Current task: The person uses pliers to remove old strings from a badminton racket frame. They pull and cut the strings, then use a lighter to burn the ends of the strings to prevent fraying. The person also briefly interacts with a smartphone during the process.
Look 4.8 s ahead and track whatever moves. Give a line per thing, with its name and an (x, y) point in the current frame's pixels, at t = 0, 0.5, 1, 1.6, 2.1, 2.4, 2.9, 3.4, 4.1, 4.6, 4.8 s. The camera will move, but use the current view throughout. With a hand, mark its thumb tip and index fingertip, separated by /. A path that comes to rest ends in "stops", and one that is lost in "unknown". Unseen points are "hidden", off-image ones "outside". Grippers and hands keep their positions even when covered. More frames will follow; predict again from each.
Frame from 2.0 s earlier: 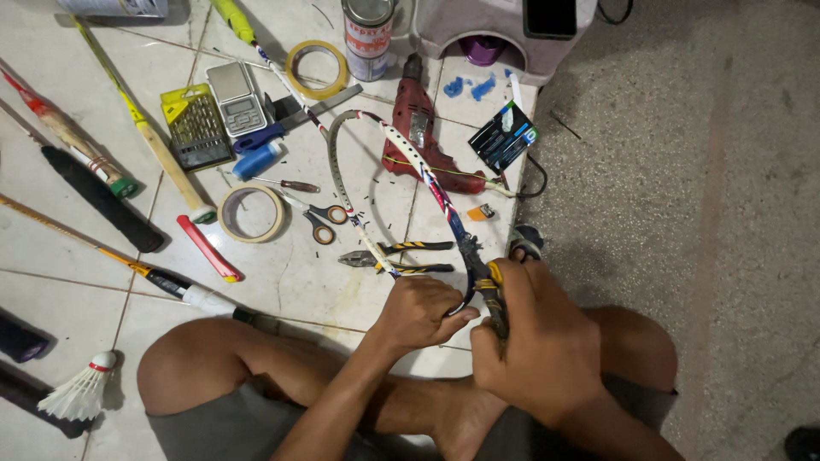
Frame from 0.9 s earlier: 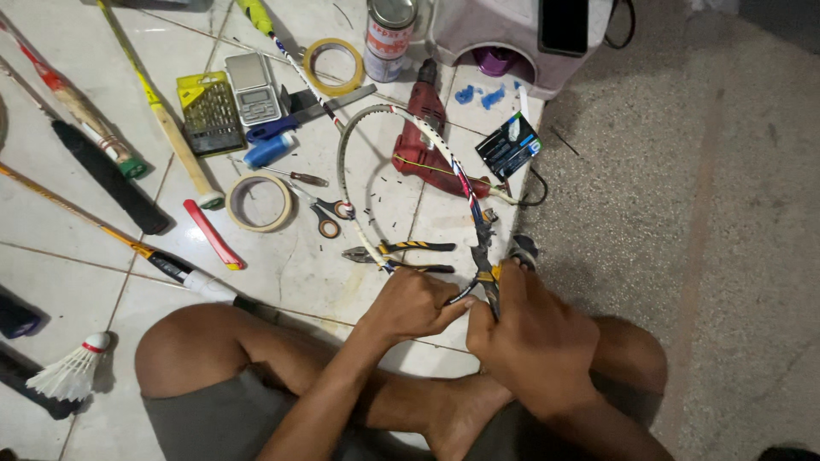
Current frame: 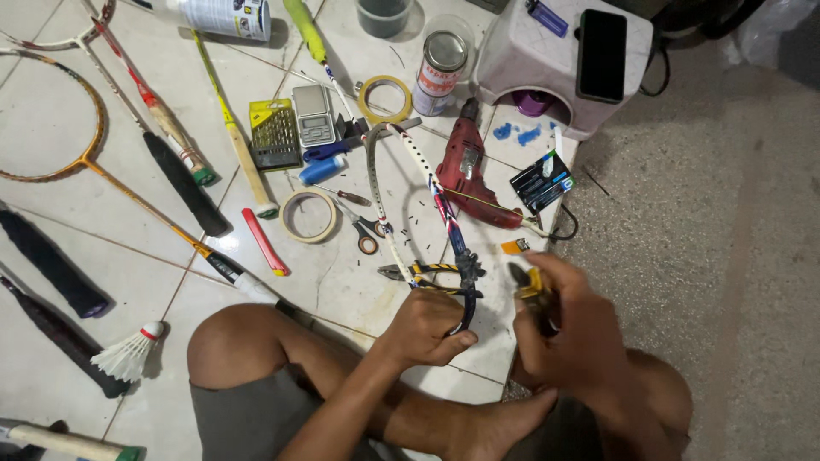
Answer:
white and blue badminton racket with neon yellow grip: (404, 137) (407, 134) (397, 103) (414, 129) (424, 135) (423, 138) (425, 131) (382, 109) (534, 297) (491, 332) (490, 329)
small yellow and black cutting pliers: (534, 288) (565, 281) (532, 236) (497, 270) (506, 274) (495, 282) (496, 296) (544, 262) (646, 337) (534, 344) (528, 344)
left hand: (474, 336)/(440, 334) (466, 328)/(435, 328) (429, 283)/(434, 240) (455, 308)/(465, 280) (461, 308)/(469, 287) (455, 309)/(459, 299) (449, 313)/(459, 292) (358, 345)/(379, 324) (435, 311)/(439, 310) (465, 322)/(460, 324) (464, 320)/(457, 322)
right hand: (523, 311)/(525, 260) (533, 284)/(544, 257) (499, 243)/(513, 212) (523, 299)/(481, 255) (530, 305)/(489, 264) (520, 283)/(483, 269) (513, 304)/(481, 271) (549, 276)/(520, 229) (616, 328)/(611, 291) (563, 362)/(518, 321) (558, 359)/(510, 322)

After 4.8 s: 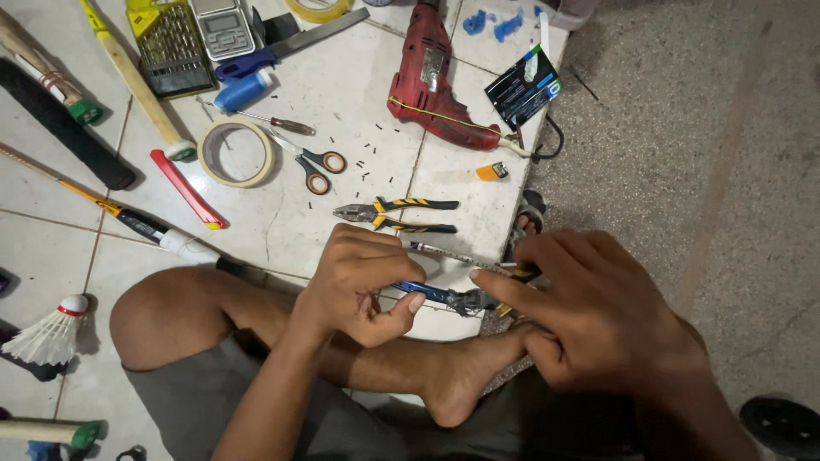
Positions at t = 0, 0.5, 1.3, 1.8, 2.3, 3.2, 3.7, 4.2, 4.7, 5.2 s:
white and blue badminton racket with neon yellow grip: (455, 297) (453, 296) (441, 303) (444, 301) (447, 303) (451, 310) (455, 318) (455, 304) (441, 297) (445, 298)
small yellow and black cutting pliers: (502, 305) (497, 304) (496, 303) (499, 295) (500, 305) (502, 308) (494, 305) (502, 287) (505, 298) (505, 291)
left hand: (422, 289)/(415, 290) (421, 286)/(415, 288) (413, 298)/(403, 292) (417, 293)/(404, 289) (422, 296)/(411, 291) (430, 303)/(417, 298) (430, 321)/(429, 310) (425, 297)/(412, 292) (412, 289)/(399, 286) (415, 291)/(403, 286)
right hand: (538, 318)/(481, 281) (526, 315)/(481, 279) (521, 314)/(462, 293) (522, 312)/(459, 287) (533, 318)/(472, 271) (517, 315)/(456, 309) (525, 316)/(463, 317) (497, 299)/(457, 287) (538, 314)/(464, 279) (519, 313)/(464, 276)

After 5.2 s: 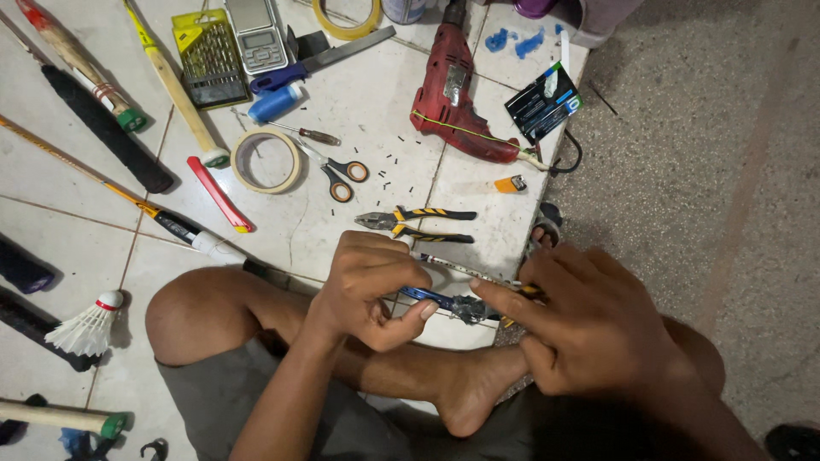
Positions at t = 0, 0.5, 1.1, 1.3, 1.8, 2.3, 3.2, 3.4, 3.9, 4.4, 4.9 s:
white and blue badminton racket with neon yellow grip: (461, 305) (459, 304) (468, 306) (464, 302) (462, 304) (463, 299) (603, 159) (678, 86) (395, 69) (303, 41) (295, 27)
small yellow and black cutting pliers: (519, 301) (512, 308) (517, 278) (516, 296) (513, 297) (512, 292) (680, 228) (739, 281) (524, 186) (472, 129) (444, 173)
left hand: (433, 297)/(421, 292) (431, 297)/(423, 295) (433, 298)/(423, 293) (429, 295)/(416, 291) (429, 295)/(419, 291) (432, 291)/(420, 287) (328, 353)/(343, 320) (427, 408)/(423, 373) (457, 371)/(448, 359) (377, 241)/(405, 256) (430, 224)/(394, 240)
right hand: (533, 323)/(480, 285) (533, 317)/(483, 284) (537, 310)/(488, 251) (558, 322)/(481, 281) (551, 316)/(473, 273) (522, 308)/(474, 261) (641, 243)/(647, 220) (633, 280)/(725, 253) (460, 214)/(496, 175) (438, 134)/(436, 105) (431, 164)/(409, 168)

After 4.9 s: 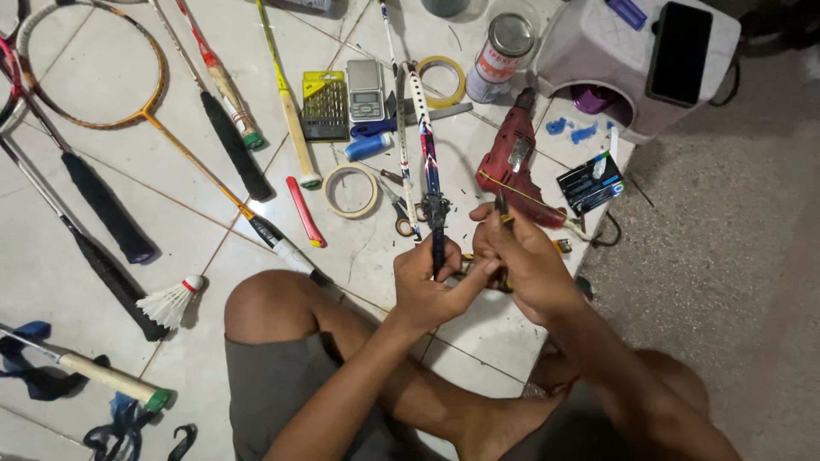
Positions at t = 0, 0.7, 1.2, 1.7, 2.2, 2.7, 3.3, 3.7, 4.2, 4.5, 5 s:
white and blue badminton racket with neon yellow grip: (418, 97) (389, 81) (352, 60) (397, 75) (438, 91) (456, 103) (453, 103) (454, 97) (454, 96) (443, 94) (460, 98)
small yellow and black cutting pliers: (506, 223) (476, 271) (344, 262) (457, 259) (502, 238) (495, 231) (488, 241) stops
left hand: (490, 261)/(456, 270) (445, 254)/(425, 262) (406, 230)/(394, 243) (414, 229)/(413, 251) (449, 244)/(423, 272) (459, 252)/(436, 275) (461, 248)/(436, 278) (456, 244)/(427, 278) (459, 245)/(435, 283) (456, 243)/(443, 284) (463, 247)/(436, 280)
right hand: (497, 213)/(475, 214) (466, 226)/(448, 245) (329, 270)/(328, 267) (443, 273)/(451, 254) (513, 260)/(488, 212) (520, 245)/(483, 212) (515, 252)/(482, 223) (499, 254)/(474, 232) (494, 273)/(467, 227) (490, 275)/(463, 228) (509, 260)/(490, 204)

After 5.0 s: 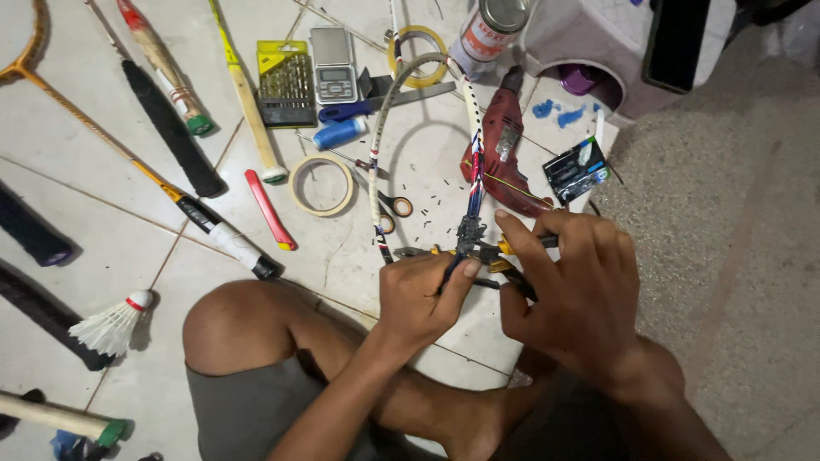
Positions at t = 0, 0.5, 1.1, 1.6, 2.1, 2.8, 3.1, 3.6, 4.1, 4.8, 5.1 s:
white and blue badminton racket with neon yellow grip: (466, 87) (470, 92) (446, 83) (447, 86) (446, 91) (434, 94) (442, 101) (418, 103) (415, 87) (405, 61) (409, 61)
small yellow and black cutting pliers: (505, 257) (506, 265) (503, 262) (501, 268) (496, 270) (482, 270) (485, 269) (518, 235) (485, 228) stops
left hand: (471, 261)/(439, 296) (475, 259)/(436, 297) (460, 269)/(442, 297) (480, 274)/(480, 287) (482, 272)/(491, 294) (473, 269)/(471, 302) (488, 276)/(478, 306) (453, 266)/(446, 304) (453, 261)/(437, 295) (441, 247)/(443, 273) (445, 247)/(424, 279)
right hand: (522, 274)/(504, 215) (518, 284)/(501, 238) (499, 306)/(497, 247) (509, 313)/(503, 250) (502, 296)/(495, 261) (490, 300)/(479, 273) (501, 295)/(478, 270) (525, 262)/(519, 234) (618, 130)/(619, 124) (649, 23)/(721, 21) (647, 25)/outside

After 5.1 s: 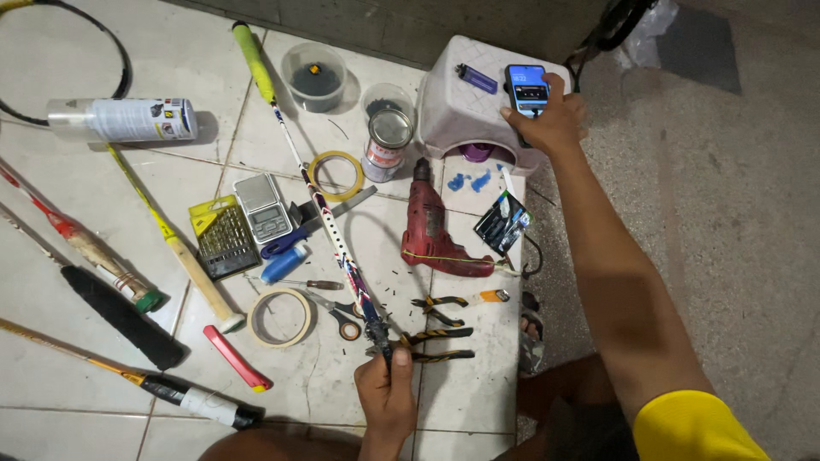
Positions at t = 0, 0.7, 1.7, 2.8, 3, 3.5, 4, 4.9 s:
white and blue badminton racket with neon yellow grip: (320, 205) (320, 204) (322, 207) (326, 208) (328, 206) (332, 220) (341, 234) (321, 232)
left hand: (400, 352)/(391, 388) (400, 352)/(393, 386) (399, 353)/(392, 386) (402, 351)/(393, 387) (404, 352)/(393, 386) (404, 348)/(398, 384) (397, 351)/(421, 370) (385, 353)/(405, 349)
right hand: (504, 112)/(542, 80) (503, 113)/(548, 85) (504, 113)/(544, 87) (504, 114)/(542, 83) (505, 113)/(541, 84) (505, 206)/(510, 183) (446, 300)/(453, 287) (440, 321)/(437, 296)

